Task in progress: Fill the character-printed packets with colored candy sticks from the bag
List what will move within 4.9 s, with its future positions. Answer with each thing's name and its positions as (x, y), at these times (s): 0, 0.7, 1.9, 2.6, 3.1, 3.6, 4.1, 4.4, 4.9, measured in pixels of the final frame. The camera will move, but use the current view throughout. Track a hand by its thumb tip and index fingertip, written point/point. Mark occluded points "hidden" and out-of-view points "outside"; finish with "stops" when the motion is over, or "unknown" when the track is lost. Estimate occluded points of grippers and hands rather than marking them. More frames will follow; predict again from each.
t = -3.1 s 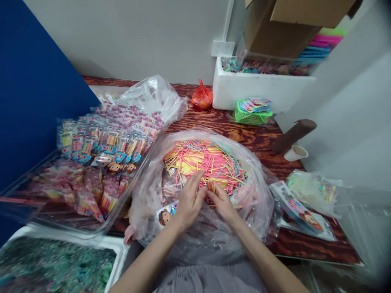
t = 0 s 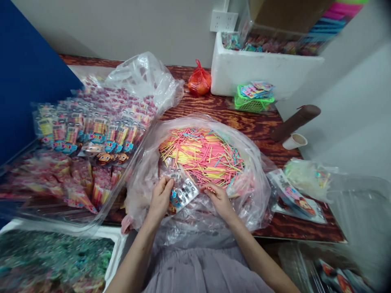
character-printed clear packet: (181, 194) (181, 194) (189, 200) (180, 195) (166, 174) (168, 171) stops
bunch of colored candy sticks: (208, 190) (209, 190) (202, 177) (183, 186) hidden hidden hidden hidden hidden
bunch of colored candy sticks: hidden hidden hidden hidden hidden hidden (219, 151) (209, 166) (209, 177)
left hand: (173, 180)/(172, 182) (172, 181)/(173, 180) (192, 190)/(195, 193) (183, 186)/(185, 182) (165, 163)/(165, 162) (165, 162)/(159, 152) (187, 170)/(188, 162) (203, 166)/(198, 147) (211, 186)/(216, 173)
right hand: (204, 190)/(200, 192) (204, 190)/(200, 191) (196, 180)/(194, 175) (186, 185)/(181, 185) (218, 170)/(214, 170) (216, 164)/(214, 164) (217, 152)/(218, 157) (206, 170)/(204, 172) (205, 186)/(197, 181)

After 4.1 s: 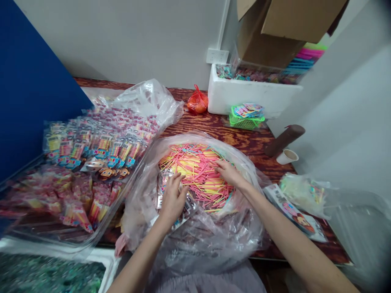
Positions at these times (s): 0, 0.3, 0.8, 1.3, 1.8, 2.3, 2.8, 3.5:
bunch of colored candy sticks: (217, 166) (207, 181) (207, 193) (208, 205) (208, 204) (211, 200) (206, 187) (210, 187)
left hand: (186, 185)/(187, 177) (201, 181)/(196, 163) (209, 202)/(214, 189) (183, 209)/(181, 202) (177, 207)/(177, 212) (168, 202)/(170, 200) (181, 202)/(183, 199) (176, 200)/(175, 208)
right hand: (215, 167)/(215, 172) (204, 185)/(202, 188) (203, 202)/(196, 197) (206, 203)/(203, 207) (206, 205)/(204, 206) (209, 200)/(207, 202) (204, 186)/(202, 186) (208, 186)/(205, 185)

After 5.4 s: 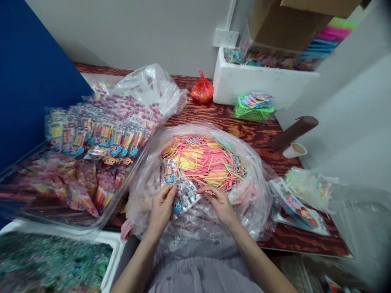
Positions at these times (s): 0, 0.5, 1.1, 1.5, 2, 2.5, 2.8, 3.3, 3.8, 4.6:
character-printed clear packet: hidden (184, 200) (185, 199) (189, 202) (188, 202) (183, 201) (179, 200) (172, 174) (170, 176) (167, 176)
bunch of colored candy sticks: (208, 192) (209, 191) (220, 175) (211, 169) (199, 178) (187, 190) (182, 194) hidden hidden hidden
right hand: (205, 193)/(198, 193) (206, 192)/(199, 192) (219, 177)/(218, 179) (218, 159)/(216, 160) (195, 177)/(192, 178) (191, 189)/(187, 185) (191, 190)/(186, 178) (218, 155)/(215, 156) (217, 156)/(214, 158) (210, 183)/(209, 183)

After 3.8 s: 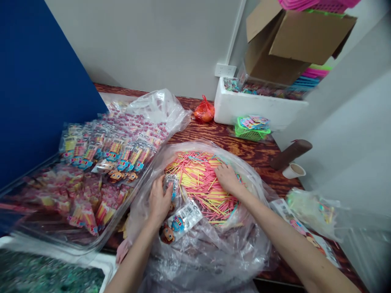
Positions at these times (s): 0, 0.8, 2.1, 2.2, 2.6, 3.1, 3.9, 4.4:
character-printed clear packet: (181, 221) (181, 221) (186, 221) (183, 220) (182, 221) (186, 222) (197, 226) (191, 224)
bunch of pink candy sticks: hidden (218, 199) (209, 179) (209, 181) (209, 188) (210, 199) (224, 195) (207, 203)
left hand: (171, 184)/(167, 175) (201, 208)/(200, 191) (173, 211)/(174, 209) (170, 208)/(170, 206) (174, 206)/(173, 217) (179, 208)/(179, 213) (194, 215)/(197, 219) (191, 213)/(194, 215)
right hand: (219, 174)/(216, 175) (213, 202)/(211, 201) (208, 183)/(204, 187) (202, 184)/(198, 187) (197, 185)/(194, 188) (204, 202)/(204, 201) (225, 191)/(222, 192) (207, 197)/(205, 197)

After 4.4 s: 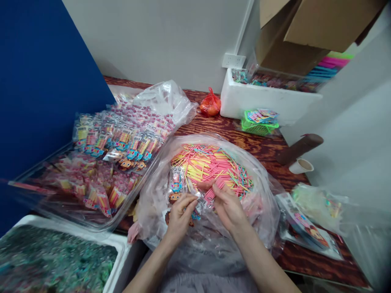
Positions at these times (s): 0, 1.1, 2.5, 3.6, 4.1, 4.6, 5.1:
character-printed clear packet: (199, 208) (181, 200) (177, 178) (175, 181) stops
character-printed clear packet: (170, 217) (170, 217) (170, 217) (170, 217) (194, 206) (192, 209) (193, 206)
bunch of pink candy sticks: (214, 190) (183, 192) hidden (177, 174) stops
bunch of yellow and pink candy sticks: hidden hidden (229, 173) (226, 188) (224, 198) (229, 179) (222, 203)
left hand: (197, 201)/(200, 203) (183, 186)/(183, 184) (189, 184)/(190, 176) (228, 202)/(226, 178) (196, 204)/(194, 194) (191, 203)/(189, 208) (185, 200)/(189, 193)
right hand: (214, 185)/(211, 185) (209, 195)/(204, 189) (227, 174)/(229, 180) (223, 189)/(219, 190) (220, 200)/(218, 197) (231, 183)/(225, 180) (219, 205)/(215, 204)

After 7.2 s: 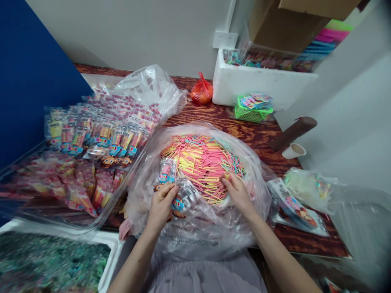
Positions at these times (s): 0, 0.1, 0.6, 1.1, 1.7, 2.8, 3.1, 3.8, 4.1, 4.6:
character-printed clear packet: (183, 200) (182, 200) (185, 202) (183, 201) (189, 199) (178, 200) (176, 198) (166, 177) (166, 175) (166, 171)
bunch of yellow and pink candy sticks: (227, 177) (217, 181) (213, 173) (208, 165) (210, 174) (182, 188) (179, 193) (167, 169) (166, 168) hidden
left hand: (179, 188)/(181, 192) (179, 188)/(180, 192) (182, 189)/(183, 196) (181, 191)/(183, 196) (187, 191)/(189, 197) (181, 189)/(184, 185) (176, 189)/(180, 186) (158, 166)/(160, 162) (160, 169)/(154, 162) (171, 173)/(168, 163)
right hand: (222, 181)/(220, 183) (218, 180)/(217, 185) (203, 168)/(199, 168) (203, 162)/(203, 162) (212, 166)/(214, 158) (188, 184)/(184, 186) (184, 190)/(178, 183) (193, 155)/(190, 155) (194, 154)/(191, 155) (195, 155)/(195, 157)

